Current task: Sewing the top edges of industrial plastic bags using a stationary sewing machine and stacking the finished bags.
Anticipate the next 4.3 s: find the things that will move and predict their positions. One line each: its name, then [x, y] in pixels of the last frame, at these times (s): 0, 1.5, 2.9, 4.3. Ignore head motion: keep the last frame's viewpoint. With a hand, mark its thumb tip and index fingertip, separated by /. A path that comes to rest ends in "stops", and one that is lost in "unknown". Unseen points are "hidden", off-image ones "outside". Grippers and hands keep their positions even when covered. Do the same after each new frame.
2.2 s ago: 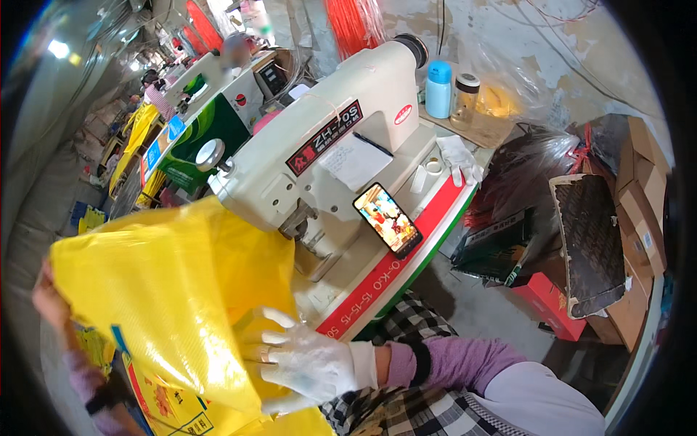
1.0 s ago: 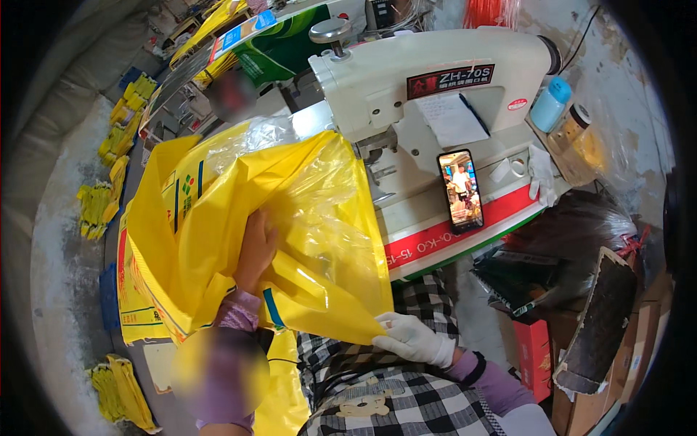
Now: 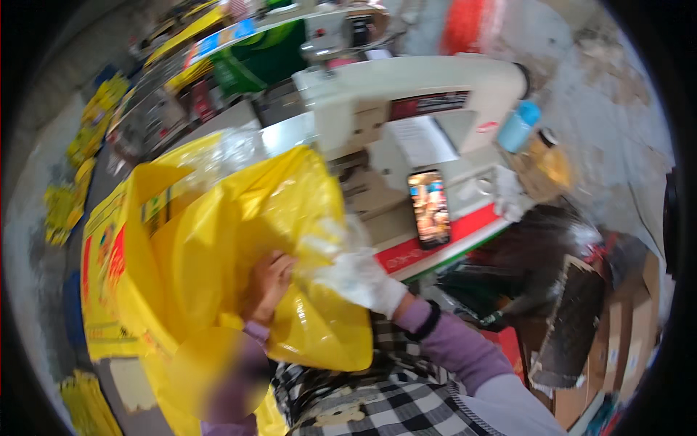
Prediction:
yellow woven plastic bag with clear liner: [240, 256] [225, 234] [156, 287] [222, 404]
left hand: [292, 266]/[297, 261] [202, 136]/[203, 133] [121, 311]/[131, 289] outside
right hand: [324, 282]/[324, 269] [354, 299]/[352, 289] [282, 408]/[289, 399] [287, 311]/[285, 308]

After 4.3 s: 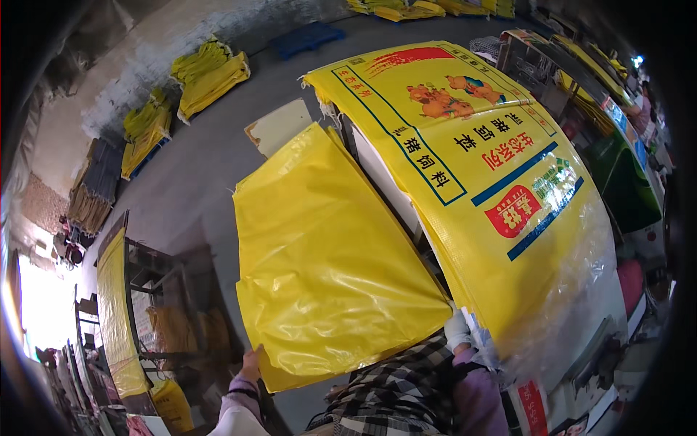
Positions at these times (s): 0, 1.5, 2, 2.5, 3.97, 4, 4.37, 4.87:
yellow woven plastic bag with clear liner: [321, 267] [467, 347] stops
yellow woven plastic bag with clear liner: [479, 163] [475, 142] [484, 138] [487, 144] [484, 141] [482, 140] [481, 156] [462, 140]
left hand: [261, 342]/[265, 343] [512, 310]/[511, 315] [550, 310]/[541, 304] [550, 337]/[546, 336] [530, 297]/[541, 272] [527, 297]/[540, 272] [522, 287]/[505, 287] [515, 284]/[497, 290]
right hand: [449, 316]/[450, 312] [538, 319]/[533, 318] [556, 340]/[580, 327] [542, 343]/[543, 333] [546, 341]/[547, 339] [547, 341]/[548, 340] [513, 336]/[520, 320] [485, 330]/[501, 307]

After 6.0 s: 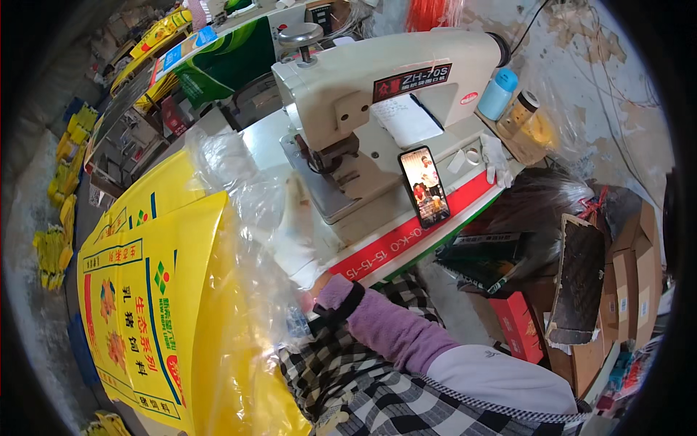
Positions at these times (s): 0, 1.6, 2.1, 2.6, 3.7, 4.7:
yellow woven plastic bag with clear liner: [169, 316] [215, 275] [248, 271] [247, 265] [232, 234] [237, 267]
left hand: outside [203, 171]/[203, 158] [275, 165]/[285, 163] [286, 177]/[288, 170] [352, 333]/[342, 313] [347, 355]/[356, 348]
right hand: [248, 222]/[281, 178] [362, 302]/[350, 279] [426, 327]/[423, 309] [408, 337]/[404, 322] [403, 318]/[395, 294] [360, 273]/[348, 259]

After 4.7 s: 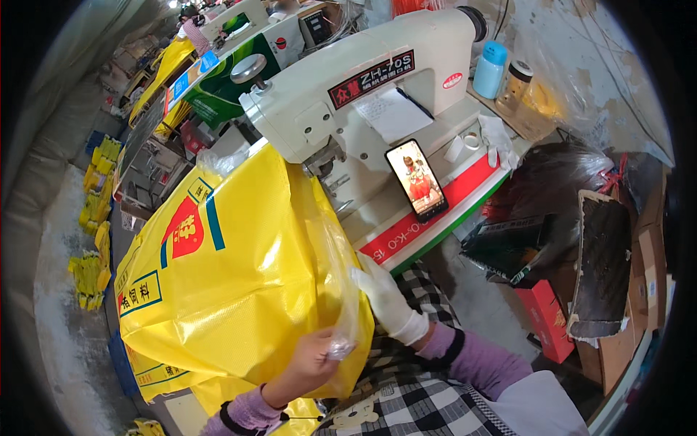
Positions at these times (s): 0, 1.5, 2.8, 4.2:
yellow woven plastic bag with clear liner: [240, 272] [235, 242] [259, 272] [265, 274]
left hand: [341, 350]/[350, 343] [339, 331]/[348, 330] [341, 344]/[341, 345] [358, 328]/[354, 318]
right hand: [352, 272]/[344, 259] [349, 239]/[335, 209] [344, 286]/[331, 288] [387, 321]/[374, 286]

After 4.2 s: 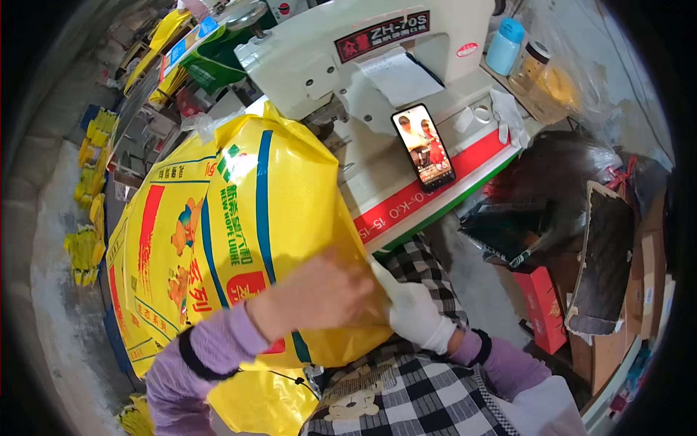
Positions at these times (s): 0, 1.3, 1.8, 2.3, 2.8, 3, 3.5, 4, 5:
yellow woven plastic bag with clear liner: [256, 240] [253, 179] [265, 172] [199, 163] [200, 242] [194, 246] [210, 258] [221, 247] [236, 254]
left hand: [355, 304]/[351, 293] [152, 175]/[137, 135] [171, 176]/[167, 151] [77, 134]/[74, 127] [196, 272]/[172, 219] [347, 207]/[330, 166] [278, 237]/[263, 197] [276, 243]/[281, 237] [341, 191]/[334, 191]
right hand: [386, 298]/[375, 259] [357, 323]/[359, 313] [392, 335]/[376, 332] [311, 313]/[319, 289] [353, 351]/[354, 341] [361, 347]/[369, 336] [315, 239]/[318, 222] [325, 256]/[321, 249] [390, 328]/[385, 319]

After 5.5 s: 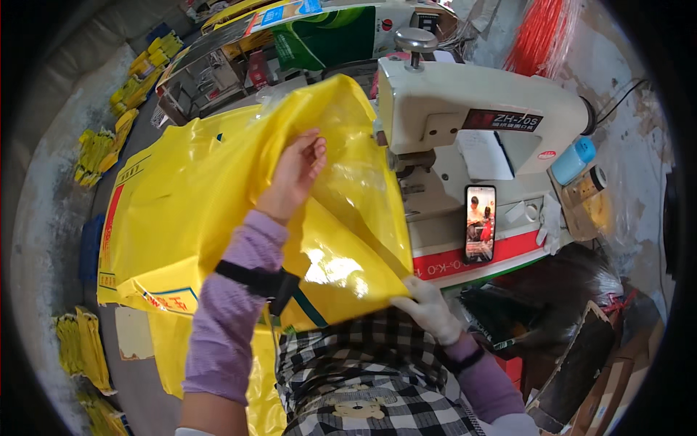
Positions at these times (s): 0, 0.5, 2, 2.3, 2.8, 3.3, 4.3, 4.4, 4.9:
yellow woven plastic bag with clear liner: [261, 213] [260, 214] [150, 386] [184, 395] [214, 374] [216, 353] stops
yellow woven plastic bag with clear liner: [122, 218] [122, 218] [122, 218] [122, 218] [122, 218] [122, 218] [209, 224] [202, 224] [209, 224]
left hand: [311, 138]/[317, 135] [148, 277]/[139, 278] outside outside outside [246, 404]/[239, 398] [270, 251]/[269, 253] [255, 250]/[258, 252] [267, 262]/[255, 264]
right hand: [389, 306]/[389, 291] [341, 351]/[341, 340] [247, 345]/[220, 339] [290, 316]/[277, 311] [307, 293]/[303, 286] [245, 330]/[230, 311] [274, 240]/[278, 233] [276, 234]/[280, 227] [268, 250]/[275, 251]

